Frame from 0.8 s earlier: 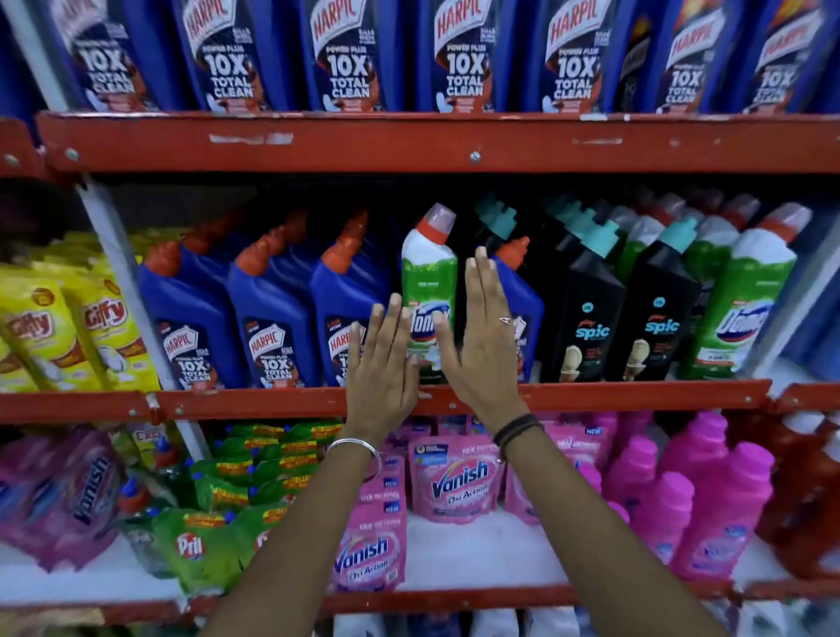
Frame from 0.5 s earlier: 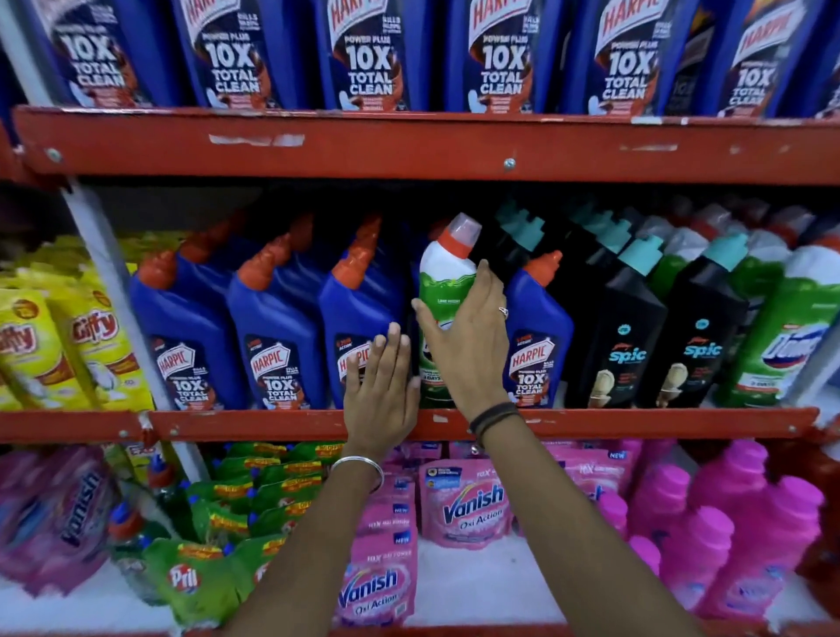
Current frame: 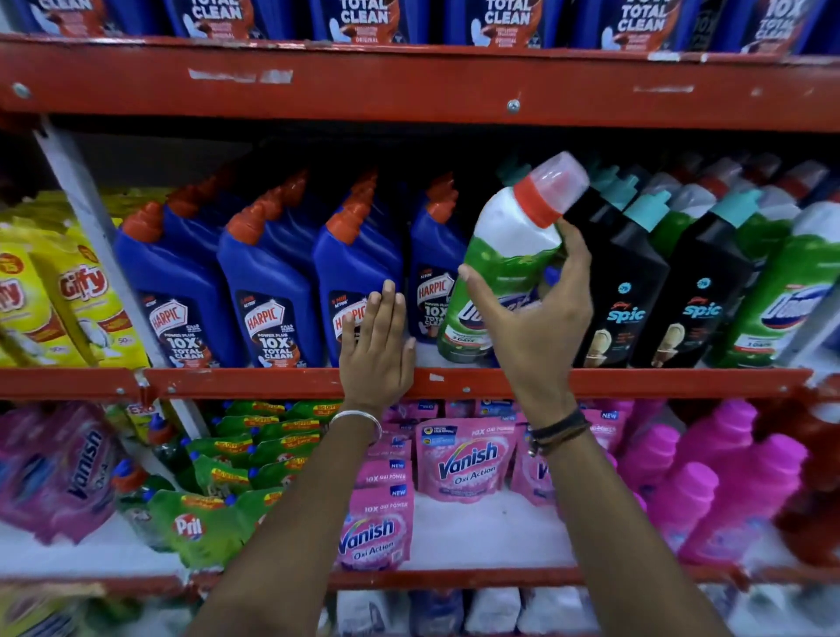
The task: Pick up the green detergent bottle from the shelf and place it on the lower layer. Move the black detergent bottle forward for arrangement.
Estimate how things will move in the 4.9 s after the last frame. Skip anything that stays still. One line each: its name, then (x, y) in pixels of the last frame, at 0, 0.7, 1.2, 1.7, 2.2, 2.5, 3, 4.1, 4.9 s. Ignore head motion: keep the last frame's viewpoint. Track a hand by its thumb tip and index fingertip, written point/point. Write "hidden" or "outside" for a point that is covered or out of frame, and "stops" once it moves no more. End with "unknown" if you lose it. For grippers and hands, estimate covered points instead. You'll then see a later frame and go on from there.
green Domex detergent bottle: (505, 263) (489, 481) (491, 501) stops
blue Harpic bottle with orange cap: (550, 277) (550, 277) (550, 277) (532, 286) (458, 278) (450, 289) stops
black Spic bottle with teal cap: (700, 286) (700, 286) (700, 286) (700, 286) (700, 286) (700, 286) (700, 286) (659, 253) (538, 283)
right hand: (469, 263)/(553, 224) (464, 485)/(508, 452) (475, 458)/(533, 433) (483, 329)/(567, 310) (418, 321)/(497, 294) (407, 327)/(488, 303) (668, 303)/(713, 306) (585, 288)/(685, 276) (499, 312)/(573, 301)

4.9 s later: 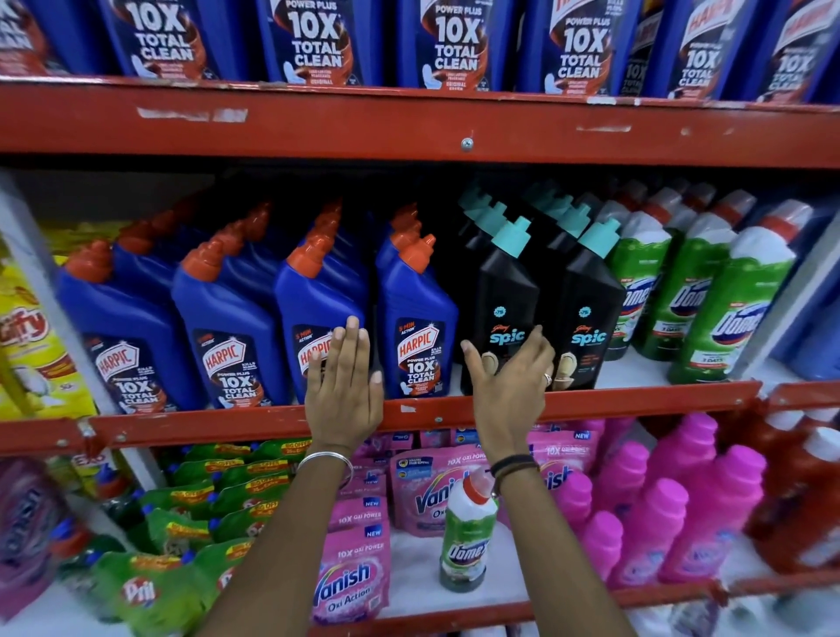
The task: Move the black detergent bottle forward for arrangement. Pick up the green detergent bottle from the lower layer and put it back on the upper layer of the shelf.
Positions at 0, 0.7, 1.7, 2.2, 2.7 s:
green Domex detergent bottle: (467, 531) (467, 531) (499, 520) (709, 308) (673, 298)
right hand: (466, 339)/(537, 326) (486, 385)/(527, 363) (472, 548)/(516, 516) (653, 339)/(717, 322) (634, 318)/(683, 309)

